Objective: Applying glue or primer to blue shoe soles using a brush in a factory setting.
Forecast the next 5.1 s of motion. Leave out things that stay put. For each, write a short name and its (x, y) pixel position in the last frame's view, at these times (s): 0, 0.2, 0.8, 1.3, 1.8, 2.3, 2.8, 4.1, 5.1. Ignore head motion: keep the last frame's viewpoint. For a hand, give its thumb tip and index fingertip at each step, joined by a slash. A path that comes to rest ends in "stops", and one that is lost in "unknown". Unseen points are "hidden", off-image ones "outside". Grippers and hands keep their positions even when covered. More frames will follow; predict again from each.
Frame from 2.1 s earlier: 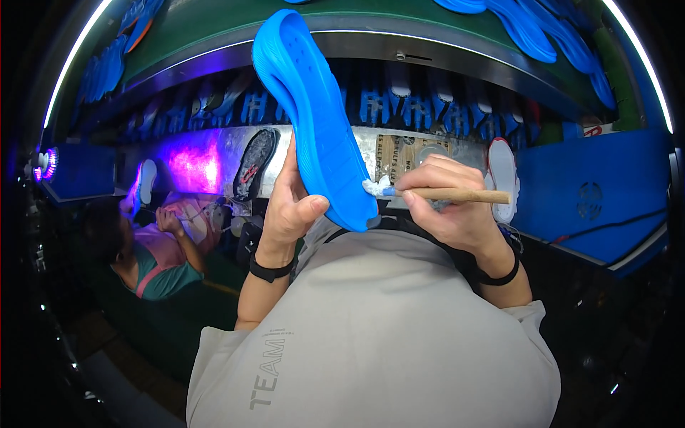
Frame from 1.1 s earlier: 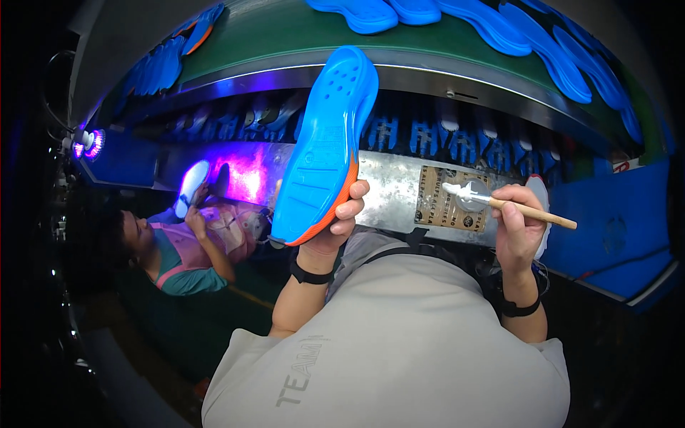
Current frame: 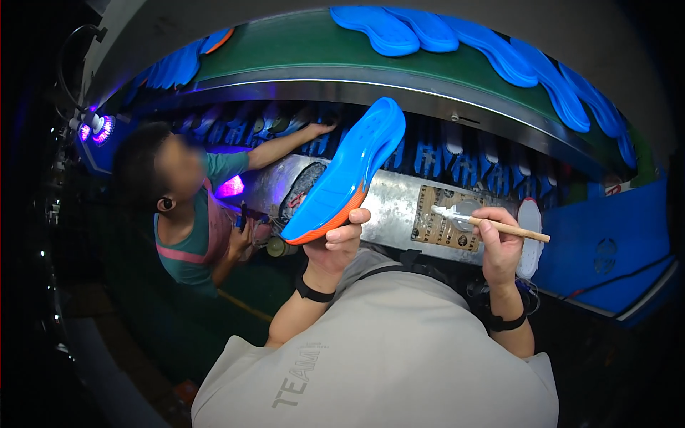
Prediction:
wooden-handled glue brush: (492, 224) (493, 229) (502, 243) (495, 244) (481, 233) (485, 215) (495, 218) (479, 169) (475, 236)
blue and orange shoe sole: (348, 171) (345, 179) (286, 62) hidden hidden hidden hidden hidden hidden
blue and orange shoe sole: hidden hidden hidden hidden (181, 85) (202, 125) (342, 205) (388, 209) (361, 189)
left hand: (303, 201)/(353, 189) (302, 204)/(360, 190) (242, 58)/(322, 48) (206, 60)/(221, 64) (180, 87)/(179, 91) (154, 159)/(156, 156) (316, 211)/(355, 192) (375, 234)/(390, 200) (345, 199)/(370, 178)
right hand: (481, 223)/(477, 214) (482, 227)/(477, 220) (504, 239)/(499, 235) (490, 237)/(487, 233) (470, 227)/(467, 225) (478, 213)/(479, 213) (481, 215)/(480, 213) (458, 168)/(455, 160) (451, 242)/(445, 233)

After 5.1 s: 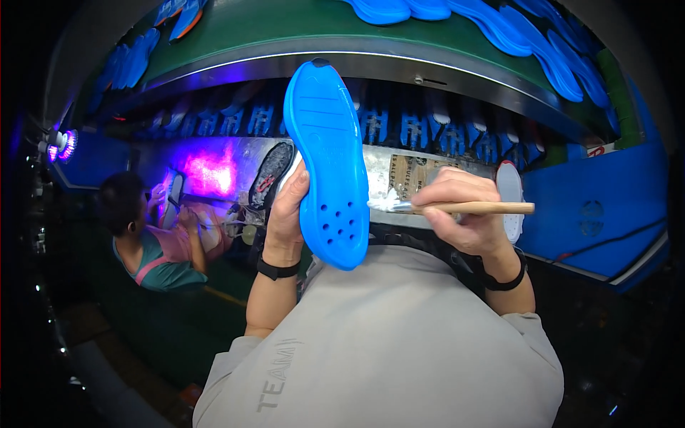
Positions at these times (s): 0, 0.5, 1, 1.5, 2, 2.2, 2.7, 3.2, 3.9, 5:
wooden-handled glue brush: (454, 207) (483, 194) (491, 194) (474, 189) (464, 186) (479, 190) (489, 176) (446, 150) (424, 175) (439, 208)
blue and orange shoe sole: (329, 164) (281, 111) hidden hidden hidden hidden hidden hidden hidden hidden
blue and orange shoe sole: hidden hidden hidden hidden (205, 54) (220, 65) (215, 63) (287, 129) (333, 158) (321, 146)
left hand: (310, 176)/(338, 151) (254, 111)/(305, 86) (218, 35)/(214, 24) (197, 37)/(194, 24) (190, 71)/(192, 72) (196, 87)/(204, 87) (188, 84)/(226, 58) (290, 193)/(289, 119) (323, 223)/(328, 151) (308, 215)/(326, 147)
right hand: (427, 214)/(420, 204) (471, 197)/(465, 186) (487, 191)/(480, 184) (464, 182)/(459, 182) (454, 183)/(455, 182) (467, 185)/(465, 182) (473, 171)/(470, 168) (432, 153)/(425, 138) (404, 175)/(399, 166) (415, 216)/(408, 208)

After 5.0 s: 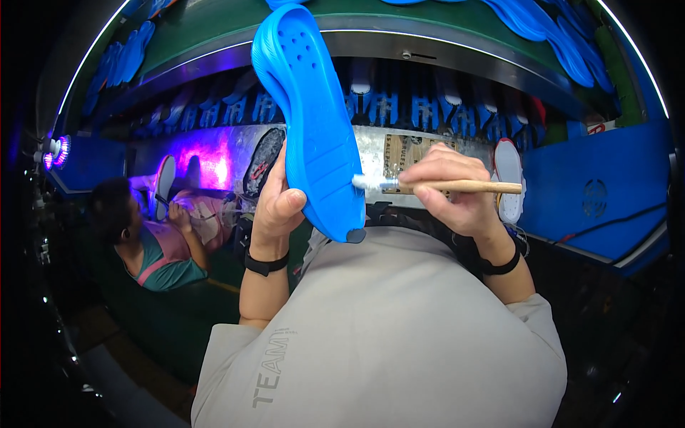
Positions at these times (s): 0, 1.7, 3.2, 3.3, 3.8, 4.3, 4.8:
wooden-handled glue brush: (439, 185) (469, 164) (452, 173) (452, 173) (455, 162) (444, 143) (430, 138)
blue and orange shoe sole: (314, 126) (240, 109) (265, 100) (260, 105) (310, 153) (326, 216) (296, 213)
left hand: (303, 196)/(320, 128) (204, 140)/(269, 100) (247, 129)/(283, 104) (234, 133)/(280, 103) (286, 191)/(324, 174) (322, 227)/(327, 224) (277, 225)/(301, 229)
right hand: (415, 194)/(407, 186) (464, 165)/(456, 154) (442, 175)/(436, 166) (441, 174)/(435, 166) (448, 160)/(443, 159) (434, 141)/(430, 142) (418, 137)/(418, 135)

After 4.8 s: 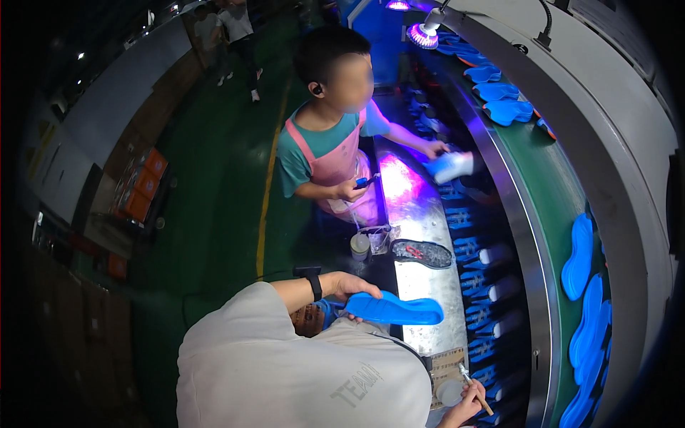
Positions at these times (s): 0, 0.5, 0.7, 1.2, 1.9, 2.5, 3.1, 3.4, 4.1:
wooden-handled glue brush: (476, 391) (467, 409) (455, 423) (444, 427) outside (455, 411) (494, 411) (500, 402) (491, 401)
blue and orange shoe sole: (394, 309) (481, 271) (568, 197) hidden hidden hidden hidden hidden hidden
blue and orange shoe sole: hidden hidden hidden hidden (479, 95) (454, 306) (470, 342) (474, 347) (476, 342)
left hand: (382, 296)/(377, 312) (445, 238)/(474, 271) (574, 216)/(576, 189) (502, 119)/(491, 121) (458, 90)/(455, 82) (465, 284)/(470, 306) (463, 337)/(480, 333) (467, 345)/(482, 341) (469, 339)/(483, 336)
right hand: (476, 382)/(476, 381) (468, 403)/(465, 400) (455, 414)/(454, 412) (445, 421)/(445, 417) (451, 421)/(451, 420) (458, 404)/(456, 404) (492, 402)/(500, 396) (500, 392)/(509, 385) (487, 391)/(493, 384)

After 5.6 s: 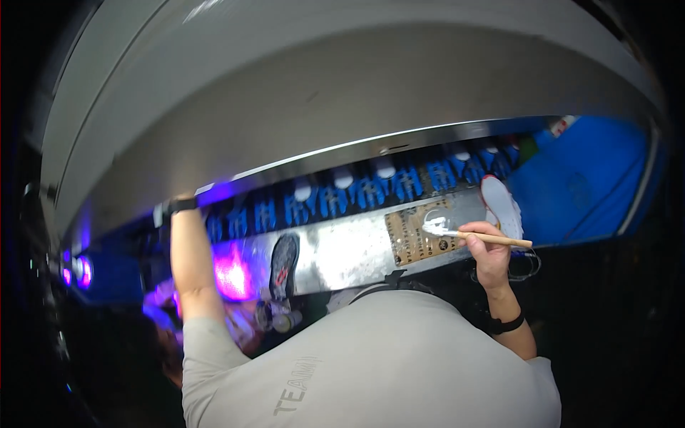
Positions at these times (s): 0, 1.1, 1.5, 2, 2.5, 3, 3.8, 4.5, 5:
wooden-handled glue brush: (478, 236) (448, 217) (468, 214) (465, 218) (467, 213) (419, 211) (432, 230) (436, 274) (420, 262)
blue and orange shoe sole: hidden (199, 182) (208, 212) (228, 195) (278, 235) (341, 239) (350, 233) (323, 233) (309, 238)
left hand: (213, 118)/(211, 107) (174, 188)/(172, 185) (205, 225)/(221, 211) (202, 228)/(232, 188) (281, 287)/(283, 227) (358, 304)/(334, 235) (362, 298)/(339, 223) (339, 300)/(311, 223) (319, 304)/(304, 227)
right hand: (470, 236)/(464, 228) (445, 216)/(444, 217) (457, 214)/(453, 212) (458, 215)/(454, 216) (454, 212)/(449, 211) (403, 216)/(394, 207) (413, 233)/(406, 224) (416, 280)/(409, 275) (408, 267)/(397, 258)

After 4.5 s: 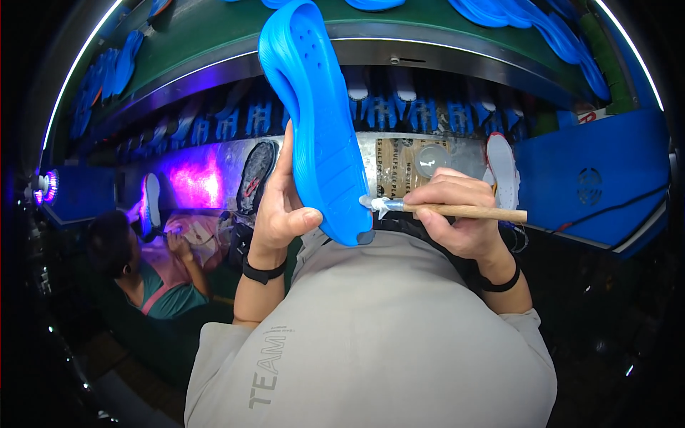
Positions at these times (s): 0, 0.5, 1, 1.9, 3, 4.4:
wooden-handled glue brush: (445, 210) (430, 189) (452, 181) (461, 176) (458, 166) (456, 140)
blue and orange shoe sole: (318, 126) (300, 130) (278, 131) hidden hidden hidden
blue and orange shoe sole: hidden hidden hidden (126, 91) (306, 169) (350, 175)
left hand: (322, 213)/(306, 117) (295, 215)/(296, 121) (247, 189)/(296, 128) (119, 95)/(123, 100) (289, 184)/(316, 158) (335, 194)/(354, 157)
right hand: (419, 211)/(413, 203) (413, 192)/(405, 177) (442, 185)/(431, 169) (451, 171)/(444, 165) (450, 166)/(451, 164) (437, 132)/(433, 123)

